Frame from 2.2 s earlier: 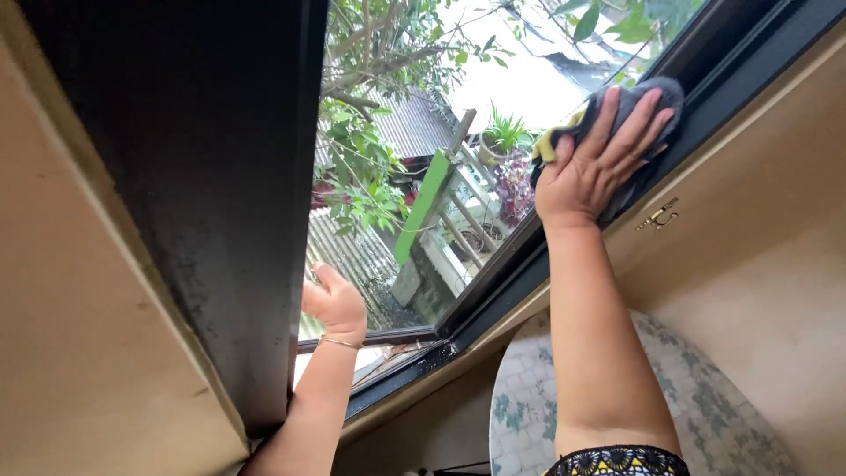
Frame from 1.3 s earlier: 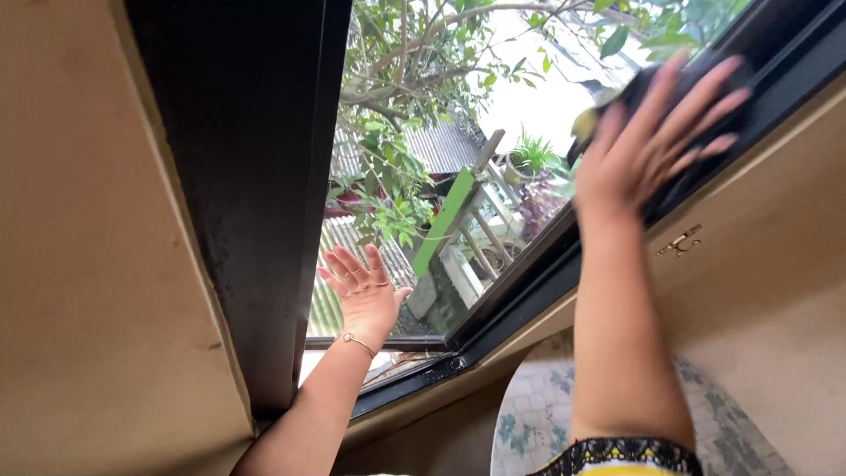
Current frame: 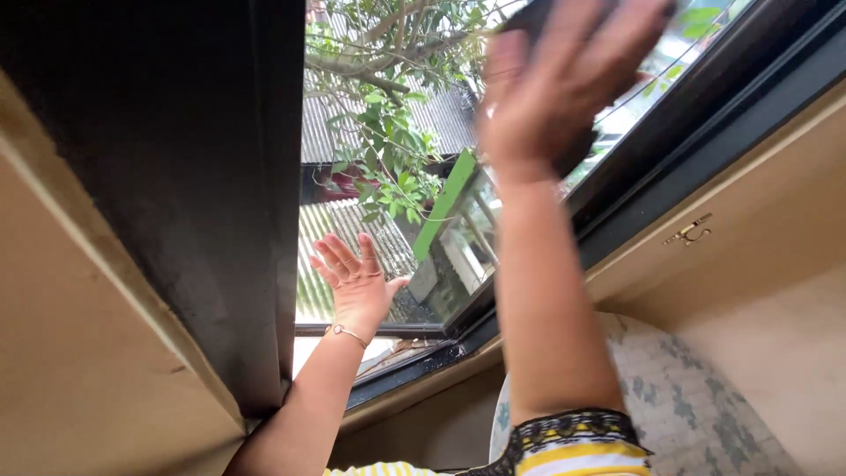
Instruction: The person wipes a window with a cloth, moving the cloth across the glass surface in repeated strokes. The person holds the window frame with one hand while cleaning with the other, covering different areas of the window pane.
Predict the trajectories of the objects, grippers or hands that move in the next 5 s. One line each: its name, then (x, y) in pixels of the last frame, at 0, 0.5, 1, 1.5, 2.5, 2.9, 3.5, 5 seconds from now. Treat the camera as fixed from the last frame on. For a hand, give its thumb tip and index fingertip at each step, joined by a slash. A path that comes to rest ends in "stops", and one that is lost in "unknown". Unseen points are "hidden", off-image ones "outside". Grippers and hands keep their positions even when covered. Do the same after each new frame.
gray and yellow cloth: (562, 73) (388, 216) (495, 219) (489, 108) (458, 263) (565, 119) (467, 276) (415, 324)
left hand: (413, 281)/(362, 240) (396, 288)/(360, 235) stops
right hand: (514, 32)/outside (345, 234)/(323, 203) (457, 207)/(498, 177) (478, 89)/(479, 108) (436, 266)/(459, 241) (516, 117)/(600, 80) (440, 273)/(474, 257) (424, 302)/(429, 308)

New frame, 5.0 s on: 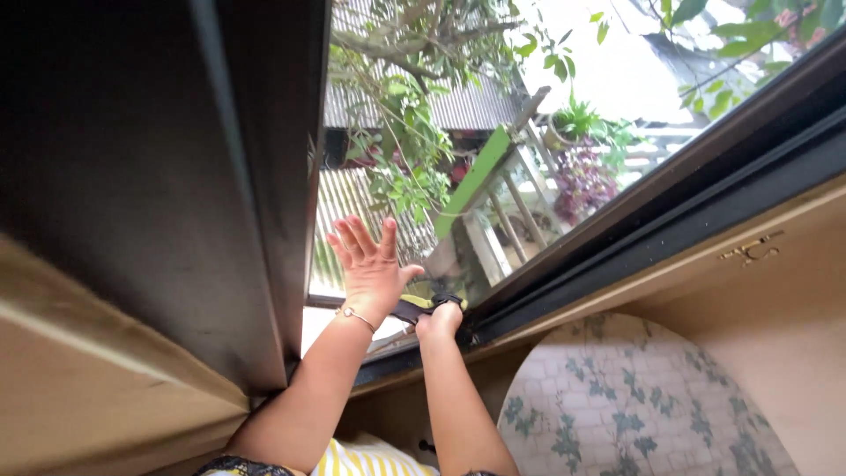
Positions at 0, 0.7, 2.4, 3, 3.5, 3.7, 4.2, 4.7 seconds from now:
gray and yellow cloth: (431, 305) (408, 213) (439, 288) (474, 280) (337, 291) (414, 290) (398, 210) (513, 258)
left hand: (417, 271)/(390, 215) (398, 257)/(374, 223) (416, 275)/(391, 217) (419, 275)/(394, 218) (417, 275)/(390, 216) (416, 276)/(390, 217) (410, 267)/(388, 222) (422, 274)/(395, 218)
right hand: (443, 285)/(447, 290) (381, 228)/(383, 202) (426, 274)/(458, 277) (442, 277)/(479, 266) (407, 281)/(418, 282) (432, 270)/(433, 265) (357, 243)/(353, 208) (478, 253)/(516, 239)

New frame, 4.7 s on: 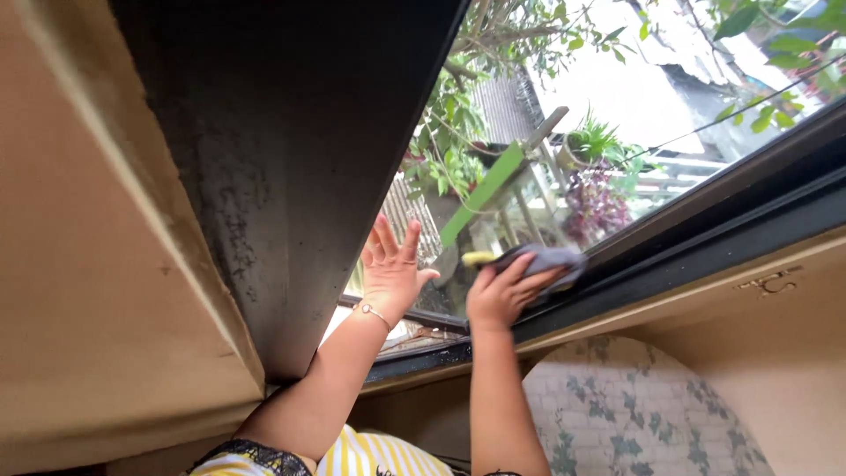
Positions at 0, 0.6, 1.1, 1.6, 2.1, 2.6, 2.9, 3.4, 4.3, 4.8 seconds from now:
gray and yellow cloth: (529, 268) (492, 257) (521, 210) (470, 303) (453, 272) (501, 94) (532, 182) (500, 282) (637, 243) (422, 243)
left hand: (434, 277)/(413, 219) (437, 272)/(416, 217) (442, 275)/(419, 219) (438, 275)/(416, 213) (474, 285)/(442, 224) (549, 167)/(476, 61) (555, 208)/(573, 173) (490, 291)/(527, 278) (601, 250)/(678, 243) (457, 238)/(429, 213)
right hand: (494, 261)/(534, 250) (459, 245)/(514, 246) (471, 206)/(503, 179) (450, 289)/(484, 285) (451, 269)/(448, 252) (742, 210)/(844, 210) (749, 231)/(826, 212) (743, 232)/(820, 214) (738, 233)/(818, 218) (738, 228)/(815, 211)

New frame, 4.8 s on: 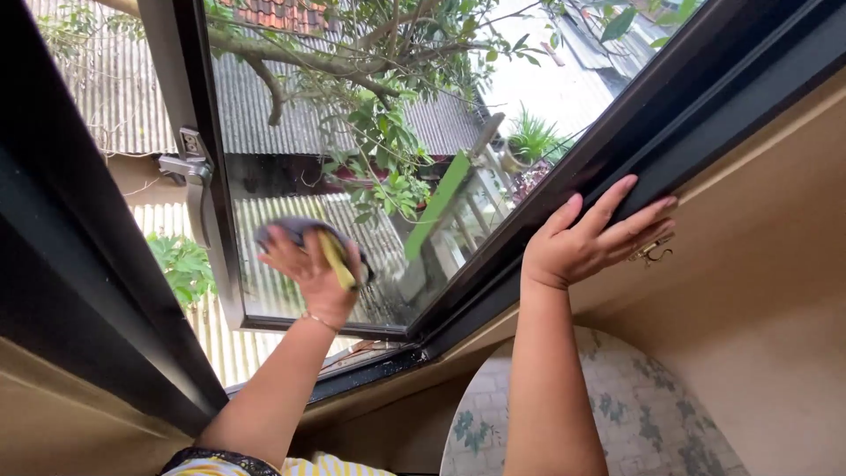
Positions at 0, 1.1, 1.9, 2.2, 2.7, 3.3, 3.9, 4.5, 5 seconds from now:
gray and yellow cloth: (312, 251) (306, 291) (351, 306) (308, 208) (428, 162) (528, 140) (294, 36) (615, 79) (358, 289)
left hand: (352, 244)/(313, 220) (291, 280)/(291, 276) (362, 284)/(347, 320) (363, 191)/(312, 161) (441, 174)/(474, 140) (515, 147)/(584, 113) (379, 26)/outside (622, 95)/(688, 56) (359, 297)/(394, 286)

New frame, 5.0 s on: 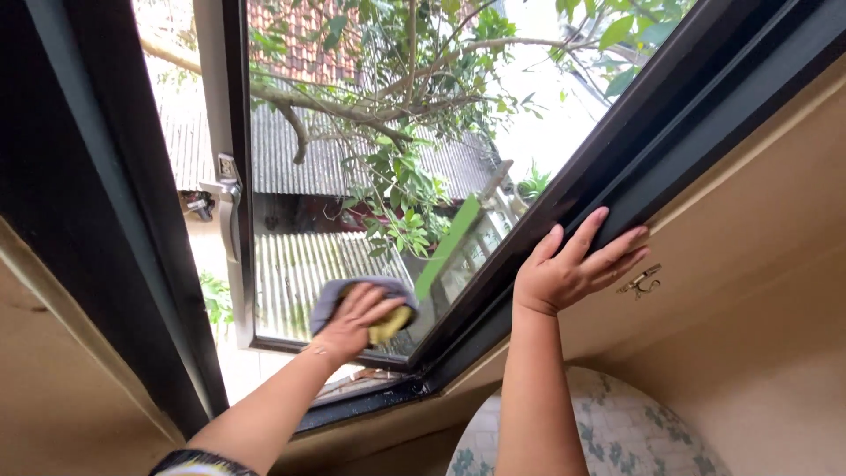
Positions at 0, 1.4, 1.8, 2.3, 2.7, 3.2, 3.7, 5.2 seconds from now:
gray and yellow cloth: (365, 309) (323, 306) (346, 191) (451, 301) (305, 285) (300, 335) (398, 363) (379, 281)
left hand: (365, 317)/(398, 309) (341, 317)/(339, 287) (392, 195)/(367, 153) (453, 307)/(486, 299) (341, 279)/(298, 264) (316, 316)/(307, 341) (388, 344)/(400, 350) (406, 284)/(418, 271)
right hand: (556, 229)/(604, 209) (559, 233)/(607, 215) (563, 234)/(613, 218) (564, 235)/(611, 219) stops

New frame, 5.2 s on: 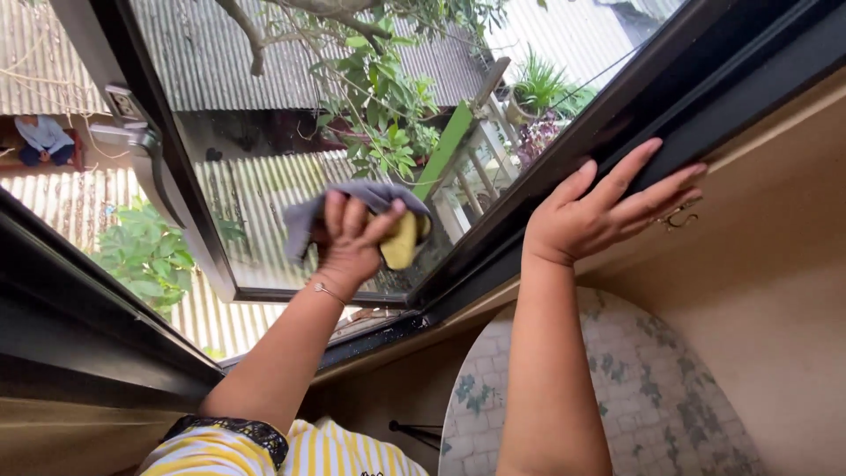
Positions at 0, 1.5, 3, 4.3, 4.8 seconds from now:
gray and yellow cloth: (360, 222) (267, 182) (265, 24) hidden (542, 190)
left hand: (392, 222)/(405, 208) (317, 178)/(252, 135) (329, 34)/outside unknown
right hand: (598, 165)/(656, 145) (597, 168)/(665, 141) (604, 174)/(671, 142) (619, 198)/(670, 174) (609, 173)/(663, 157)

